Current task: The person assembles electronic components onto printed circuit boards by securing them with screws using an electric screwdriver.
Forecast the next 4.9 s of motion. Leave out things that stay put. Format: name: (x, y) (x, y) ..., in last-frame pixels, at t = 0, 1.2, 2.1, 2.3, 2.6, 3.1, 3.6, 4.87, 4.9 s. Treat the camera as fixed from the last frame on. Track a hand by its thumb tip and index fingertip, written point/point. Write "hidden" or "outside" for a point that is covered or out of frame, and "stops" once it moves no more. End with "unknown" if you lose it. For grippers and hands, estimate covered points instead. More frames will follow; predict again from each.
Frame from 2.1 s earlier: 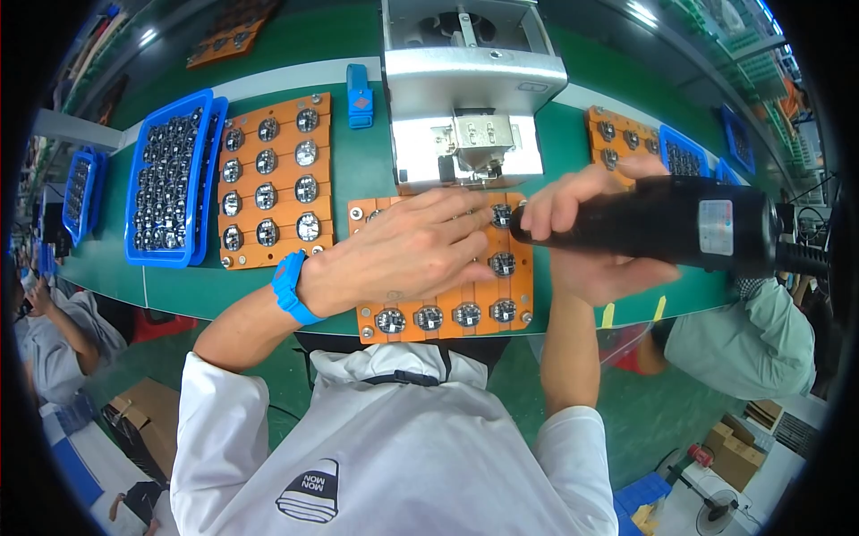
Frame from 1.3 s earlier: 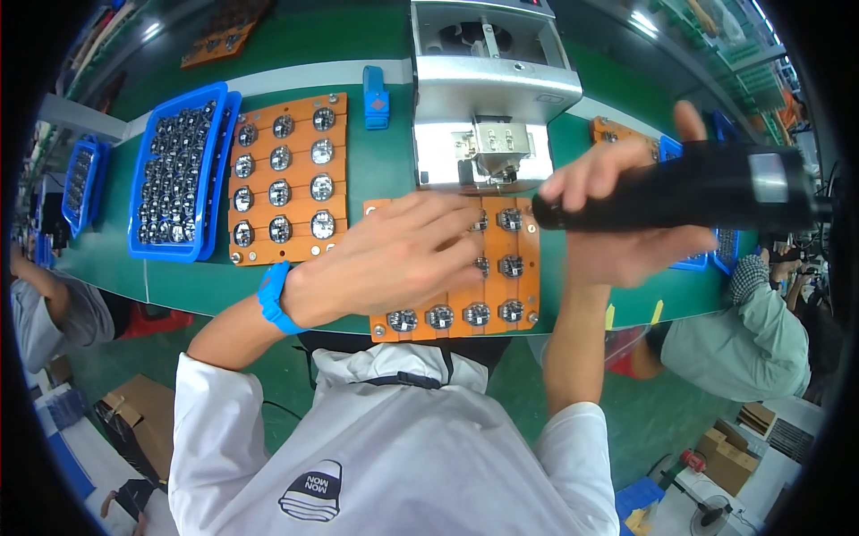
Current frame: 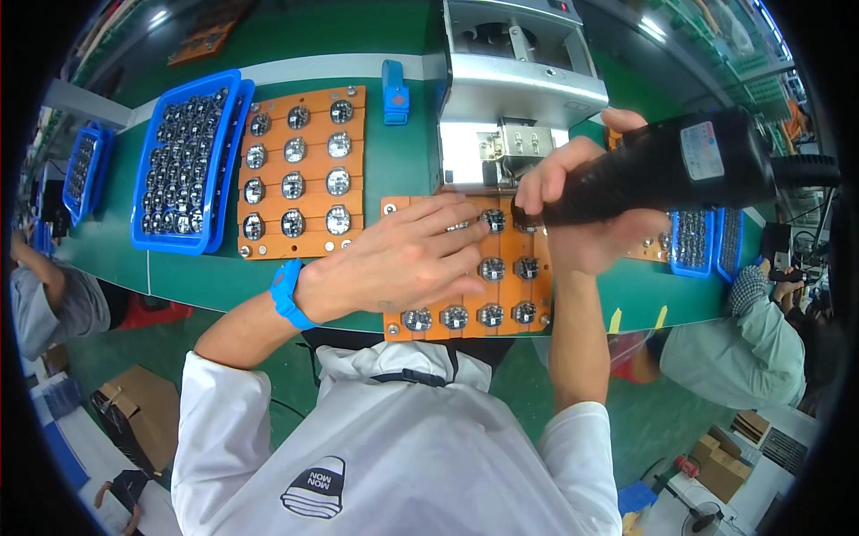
black electric screwdriver: (644, 172) (695, 160) (644, 183) (658, 205) (666, 212) (650, 190) (634, 179) (663, 217) (659, 213)
left hand: (478, 288)/(464, 254) (473, 287)/(475, 250) (468, 281)/(475, 250) (475, 263)/(481, 232) (469, 263)/(489, 225) (465, 267)/(474, 238) (464, 267)/(472, 239) (477, 256)/(477, 233) (474, 257)/(474, 234)
right hand: (671, 233)/(595, 102) (743, 255)/(674, 60) (685, 240)/(591, 111) (715, 277)/(637, 128) (719, 283)/(656, 134) (696, 250)/(621, 123) (676, 232)/(589, 120) (715, 293)/(663, 151) (710, 285)/(647, 145)

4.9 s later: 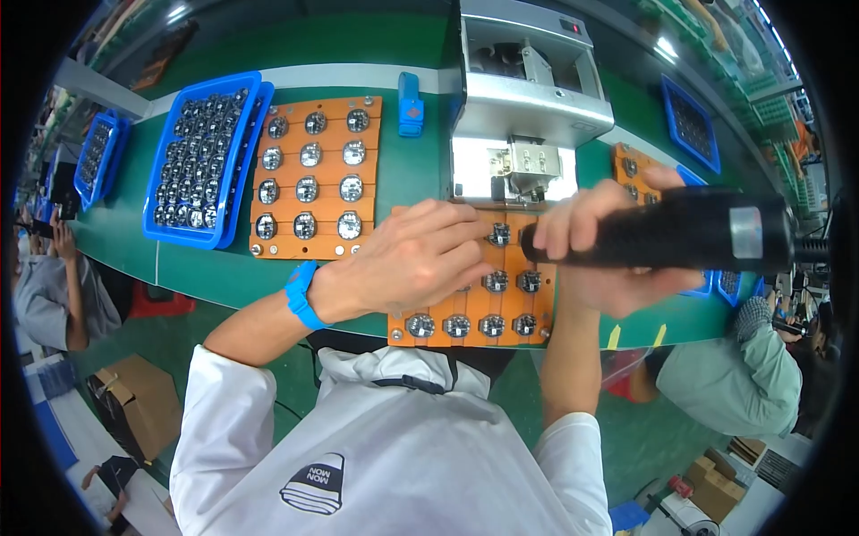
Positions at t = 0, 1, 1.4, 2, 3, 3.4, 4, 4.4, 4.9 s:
black electric screwdriver: (660, 232) (630, 240) (629, 243) (628, 247) (631, 244) (631, 247) (631, 248) (629, 233) (691, 231)
left hand: (480, 268)/(481, 246) (483, 286)/(470, 263) (483, 286)/(470, 263) (483, 286)/(471, 261) (484, 285)/(470, 262) (485, 285)/(470, 263) (484, 285)/(470, 262) (483, 286)/(470, 263) (475, 288)/(463, 265)
right hand: (708, 304)/(651, 166) (642, 300)/(574, 142) (633, 311)/(578, 155) (635, 322)/(580, 158) (633, 321)/(579, 155) (639, 324)/(588, 143) (632, 330)/(574, 172) (640, 300)/(570, 138) (738, 283)/(722, 170)

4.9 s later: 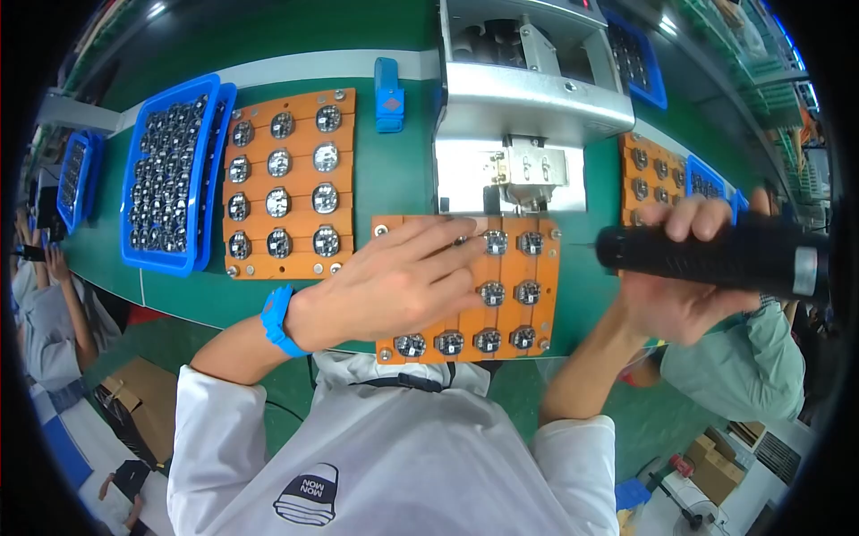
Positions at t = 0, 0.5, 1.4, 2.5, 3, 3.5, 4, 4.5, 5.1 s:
black electric screwdriver: (711, 255) (697, 268) (736, 224) (640, 217) (632, 240) (629, 227) (705, 263) (727, 238) (624, 210)
left hand: (469, 302)/(455, 278) (464, 305)/(454, 279) (441, 289)/(435, 242) (442, 291)/(433, 247) stops
right hand: (755, 321)/(752, 188) (706, 316)/(731, 211) (790, 340)/(794, 121) (684, 308)/(576, 105) (653, 335)/(562, 114) (631, 337)/(551, 145) (751, 358)/(744, 129) (757, 348)/(736, 104) (672, 297)/(555, 108)

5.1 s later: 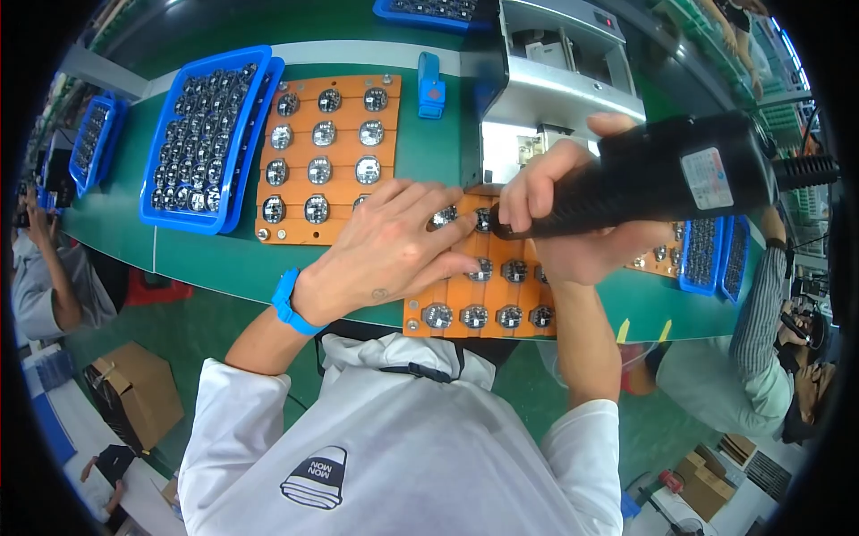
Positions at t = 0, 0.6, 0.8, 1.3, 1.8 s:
black electric screwdriver: (639, 178) (628, 232) (667, 187) (712, 255) (712, 264)
right hand: (680, 249)/(584, 100) (649, 227)/(540, 100) (716, 252)/(642, 89) (735, 350)/(761, 183) (746, 357)/(770, 204)

